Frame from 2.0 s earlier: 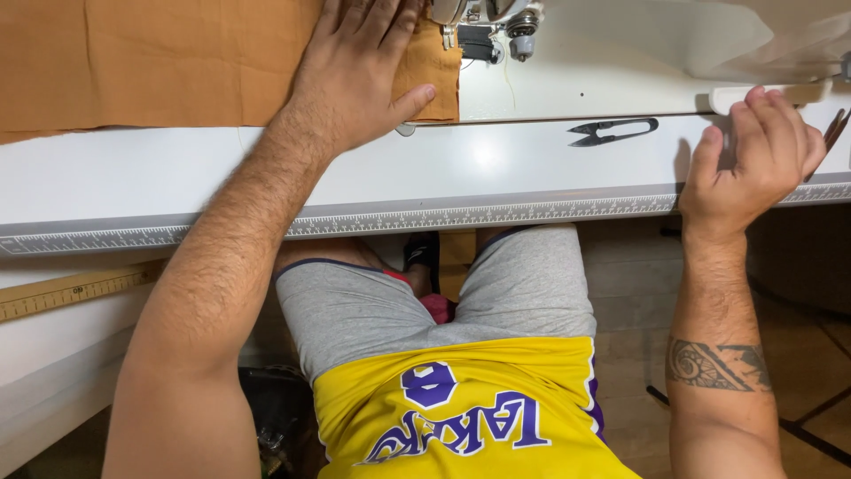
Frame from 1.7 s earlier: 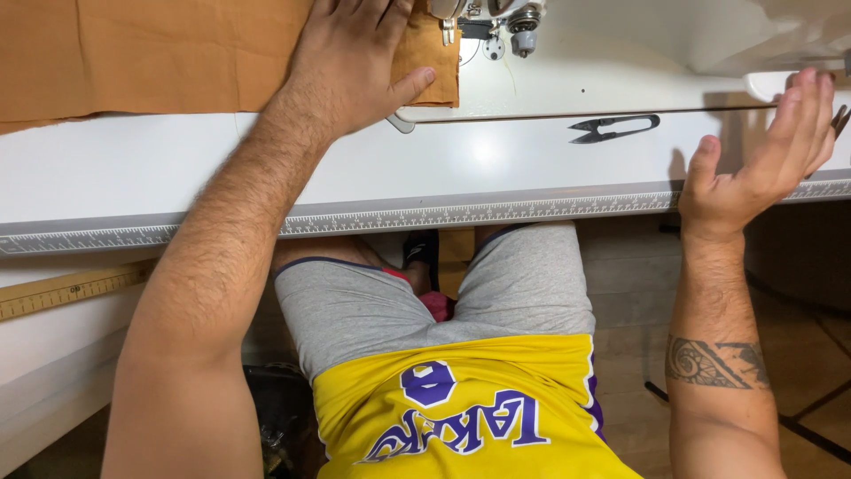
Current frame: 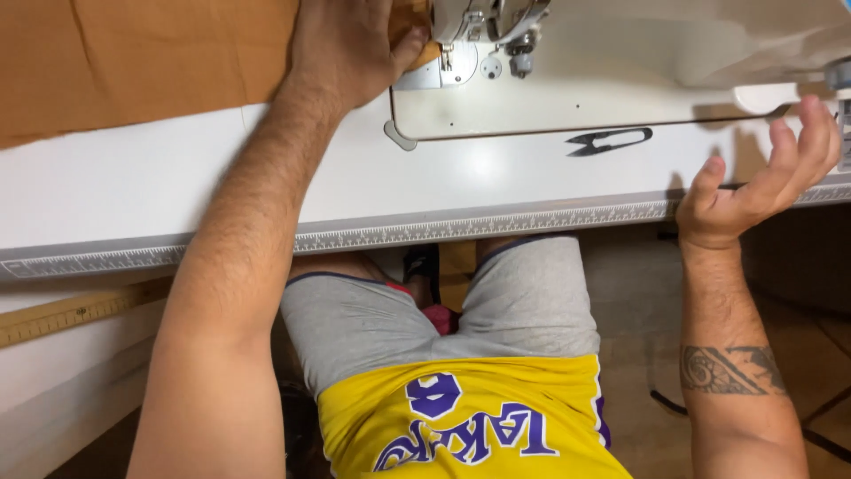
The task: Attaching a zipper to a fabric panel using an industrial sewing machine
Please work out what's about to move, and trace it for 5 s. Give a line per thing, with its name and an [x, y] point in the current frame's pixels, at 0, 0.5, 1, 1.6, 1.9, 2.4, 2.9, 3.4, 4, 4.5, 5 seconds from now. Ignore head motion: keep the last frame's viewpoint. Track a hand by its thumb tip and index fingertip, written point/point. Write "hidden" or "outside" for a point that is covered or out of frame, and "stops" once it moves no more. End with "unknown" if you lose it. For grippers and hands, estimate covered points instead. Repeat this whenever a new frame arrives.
orange fabric panel with black zipper: hidden [135, 116] [57, 158] [58, 235] [195, 197] [321, 201] [385, 208] [372, 221] [357, 220] [395, 208] [388, 209]
black thread snips: [610, 140] [610, 140] [570, 171] [347, 192] [323, 149] [426, 158] [513, 189] [411, 122] [393, 191] [498, 153] [434, 133]
right hand: [727, 159]/[773, 121] [686, 153]/[689, 134] [571, 182]/[571, 165] [346, 160]/[330, 199] [323, 114]/[314, 157] [384, 160]/[408, 183] [471, 200]/[504, 176] [387, 125]/[420, 124] [362, 201]/[399, 194] [472, 156]/[490, 152] [406, 138]/[437, 137]

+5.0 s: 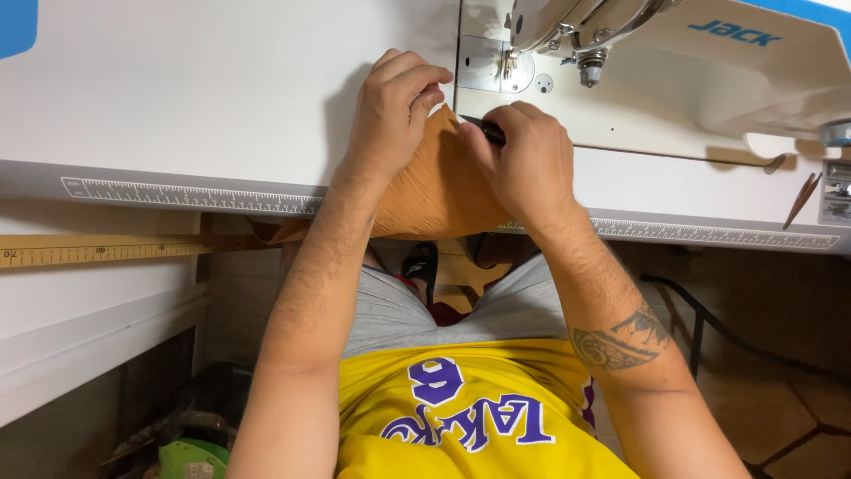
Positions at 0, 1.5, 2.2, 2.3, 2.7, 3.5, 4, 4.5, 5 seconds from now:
orange fabric panel with black zipper: [436, 189] [401, 192] [419, 205] [434, 207] [448, 279] [451, 332] [450, 290] [465, 306] [477, 304]
black thread snips: [487, 129] [685, 125] stops
left hand: [437, 89]/[448, 77] [193, 228]/[156, 212] [323, 233]/[304, 201] [314, 238]/[309, 224] [296, 360]/[287, 357] [459, 226]/[461, 215] [422, 242]/[433, 232] [463, 252]/[419, 285] [398, 274]/[420, 245]
right hand: [466, 127]/[491, 132] [442, 154]/[462, 113] [473, 171]/[483, 169] [513, 175]/[524, 174] [625, 183]/[631, 180] [555, 232]/[583, 200] [540, 239]/[521, 231] [559, 284]/[567, 315] [605, 262]/[618, 284]

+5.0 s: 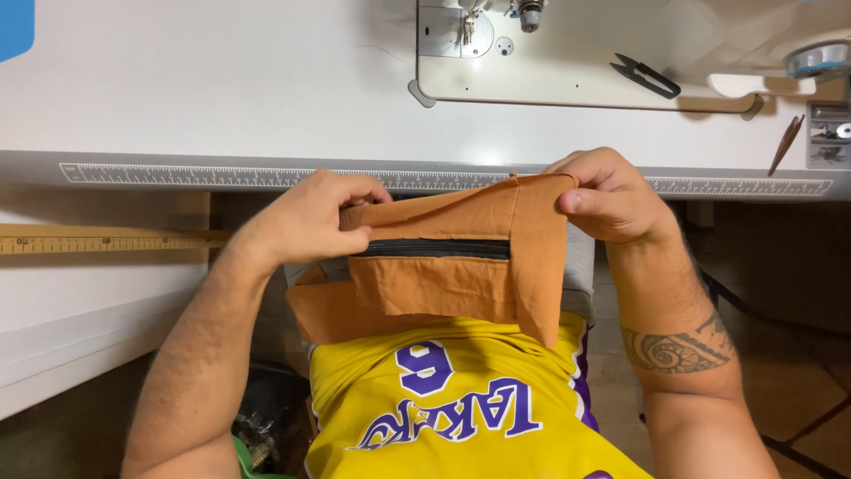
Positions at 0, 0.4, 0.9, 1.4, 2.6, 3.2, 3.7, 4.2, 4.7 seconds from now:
orange fabric panel with black zipper: [445, 262] [489, 268] [490, 248] [328, 123] [322, 118] [337, 125] [351, 133] [357, 137] [335, 124]
left hand: [366, 235]/[388, 209] [328, 258]/[354, 210] [183, 213]/[225, 176] [366, 49]/[399, 35] [475, 152]/[495, 93] [475, 149]/[488, 108] [474, 149]/[487, 107] [479, 135]/[488, 107] [485, 163]/[484, 109]
right hand: [554, 201]/[572, 226] [658, 228]/[655, 245] [822, 205]/[794, 203] [522, 95]/[566, 106] [501, 85]/[509, 94] [610, 173]/[601, 155] [783, 225]/[778, 200] [758, 236]/[753, 234] [596, 220]/[589, 220]

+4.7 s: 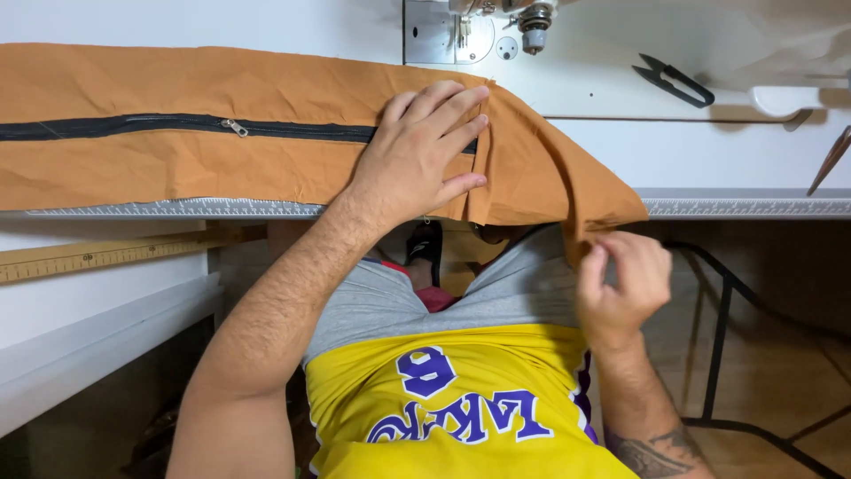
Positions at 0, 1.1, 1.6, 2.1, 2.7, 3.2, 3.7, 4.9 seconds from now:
orange fabric panel with black zipper: [312, 140] [304, 129] [315, 127] [314, 124] [292, 124] [304, 123] [365, 124] [316, 111]
left hand: [482, 180]/[482, 121] [410, 53]/[414, 61] [457, 77]/[441, 74] [474, 84]/[457, 80] [433, 66]/[416, 64] [443, 76]/[430, 76] unknown
right hand: [605, 245]/[597, 244] [482, 139]/[473, 89] [483, 138]/[474, 86] [485, 135]/[477, 83] [483, 136]/[476, 86] [484, 135]/[476, 87] [485, 137]/[478, 87] [476, 118]/[474, 78]

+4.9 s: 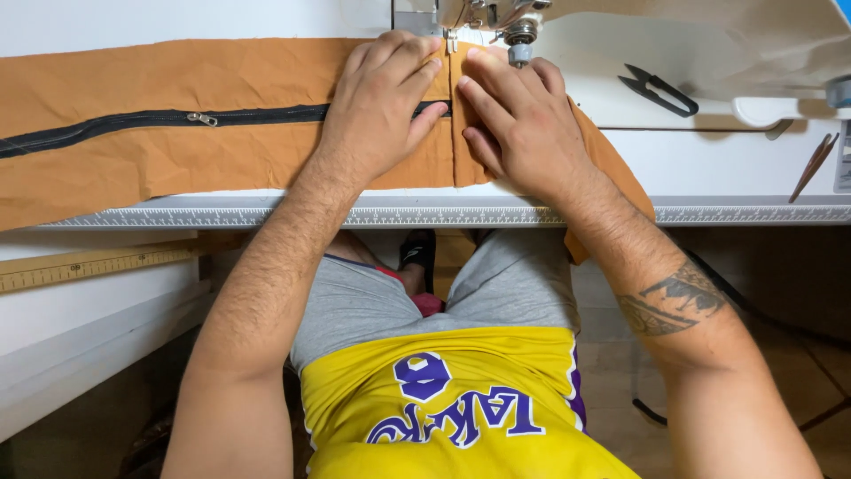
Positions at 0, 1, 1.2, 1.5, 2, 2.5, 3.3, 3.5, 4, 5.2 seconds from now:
orange fabric panel with black zipper: [306, 120] [301, 116] [304, 116] [308, 118] [304, 114] [306, 115] [306, 114] [303, 111] [297, 111] [298, 104]
white sewing machine reverse lever: [763, 110] [763, 110] [763, 110] [763, 110] [759, 102] [738, 115] [763, 106] stops
left hand: [443, 113]/[438, 65] [440, 103]/[456, 79] [440, 101]/[456, 85] [445, 106]/[462, 85] [443, 106]/[463, 84] [443, 103]/[462, 80] [444, 101]/[460, 80] [437, 108]/[442, 48] [438, 127]/[434, 47] [436, 123]/[433, 39]

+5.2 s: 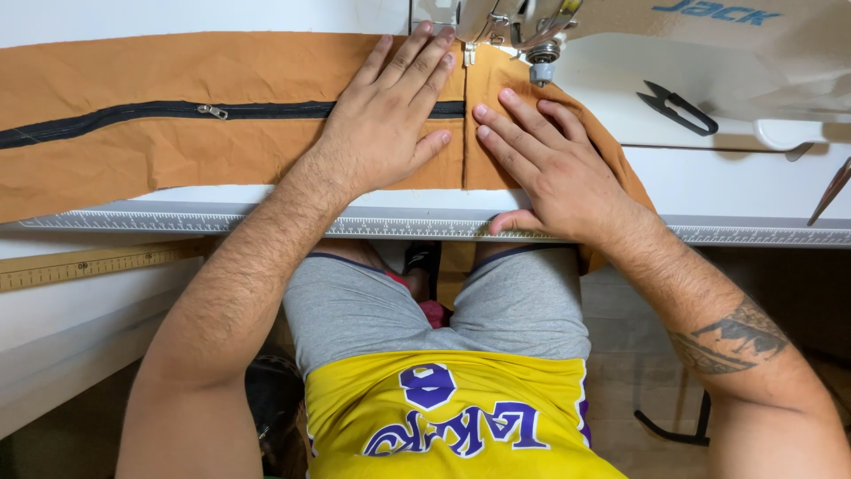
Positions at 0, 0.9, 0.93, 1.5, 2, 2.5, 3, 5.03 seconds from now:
orange fabric panel with black zipper: [312, 113] [305, 63] [305, 63] [305, 59] [306, 57] [301, 45] [294, 37] hidden
left hand: [450, 134]/[451, 51] [452, 83]/[446, 1] [451, 83]/[444, 1] [458, 121]/[450, 23] [459, 120]/[450, 22] [460, 104]/[447, 7] [458, 88]/outside unknown
right hand: [488, 232]/[479, 126] [481, 189]/[490, 84] [480, 187]/[492, 84] [475, 209]/[473, 136] [476, 206]/[474, 132] [477, 191]/[472, 118] [486, 178]/[488, 112] [766, 180]/[812, 135]

